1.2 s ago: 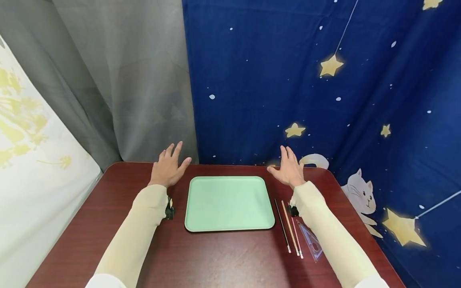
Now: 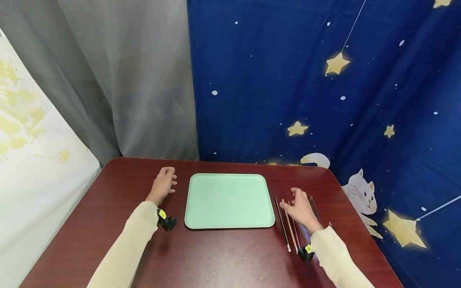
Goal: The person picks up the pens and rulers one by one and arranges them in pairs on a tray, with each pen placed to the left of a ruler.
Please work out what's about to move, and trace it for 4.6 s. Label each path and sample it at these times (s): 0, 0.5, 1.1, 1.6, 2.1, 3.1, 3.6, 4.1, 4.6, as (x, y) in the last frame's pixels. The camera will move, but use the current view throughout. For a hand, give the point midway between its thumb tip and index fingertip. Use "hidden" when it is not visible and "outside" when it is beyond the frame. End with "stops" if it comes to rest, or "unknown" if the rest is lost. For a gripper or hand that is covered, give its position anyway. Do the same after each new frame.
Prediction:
black pencil: (282, 223) (282, 223) (282, 223) (282, 223) (282, 223) (280, 223) (280, 221) (277, 216) (273, 213)
left hand: (168, 168) (173, 179) (179, 188) (182, 195) stops
right hand: (283, 196) (283, 214) (282, 226) (280, 234) (278, 238) (280, 238) (280, 236) (276, 230) (272, 226)

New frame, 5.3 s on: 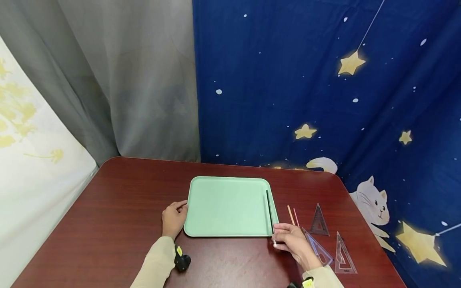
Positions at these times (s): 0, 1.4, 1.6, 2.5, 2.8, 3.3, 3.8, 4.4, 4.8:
black pencil: (271, 217) (253, 212) (250, 210) (235, 209) (230, 208) (221, 207) (210, 207) (203, 207) (199, 207)
right hand: (270, 234) (251, 227) (248, 226) (231, 224) (226, 223) (217, 222) (206, 220) (197, 221) (193, 221)

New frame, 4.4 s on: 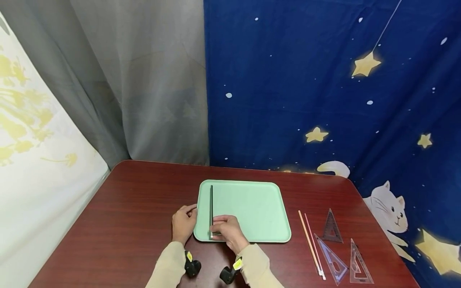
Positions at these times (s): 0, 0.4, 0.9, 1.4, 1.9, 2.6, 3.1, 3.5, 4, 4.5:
right hand: (206, 226) (203, 225) (201, 226) (199, 227) (200, 230) (200, 229) (199, 227) (205, 225) (215, 224) (229, 227)

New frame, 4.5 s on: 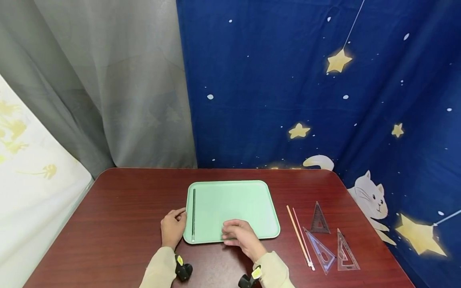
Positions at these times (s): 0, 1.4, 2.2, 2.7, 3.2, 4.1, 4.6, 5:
right hand: (218, 227) (261, 234) (291, 242) (311, 243) (314, 243) (315, 252) (314, 254) (318, 249)

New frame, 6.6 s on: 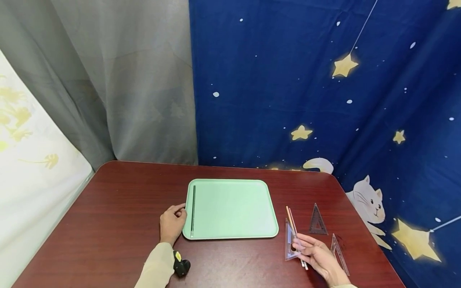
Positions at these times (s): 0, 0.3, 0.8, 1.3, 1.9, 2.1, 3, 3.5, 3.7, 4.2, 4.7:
blue transparent triangle ruler: (291, 242) (288, 242) (285, 239) (278, 239) (268, 233) (266, 231) (252, 224) (244, 221) (240, 220) (231, 217) (224, 213)
right hand: (291, 243) (288, 242) (285, 239) (281, 236) (272, 233) (270, 232) (256, 224) (248, 223) (244, 222) (234, 218) (226, 214)

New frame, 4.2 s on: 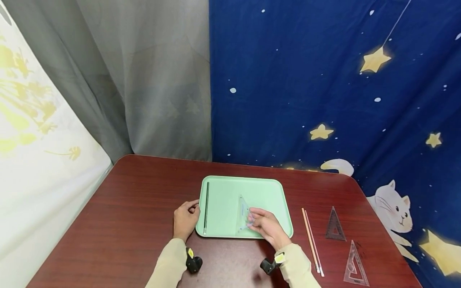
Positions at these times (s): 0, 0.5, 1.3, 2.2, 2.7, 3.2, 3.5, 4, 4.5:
blue transparent triangle ruler: (244, 217) (237, 213) (223, 213) (218, 210) stops
right hand: (247, 218) (239, 214) (225, 212) (219, 210) (217, 213) (217, 215) stops

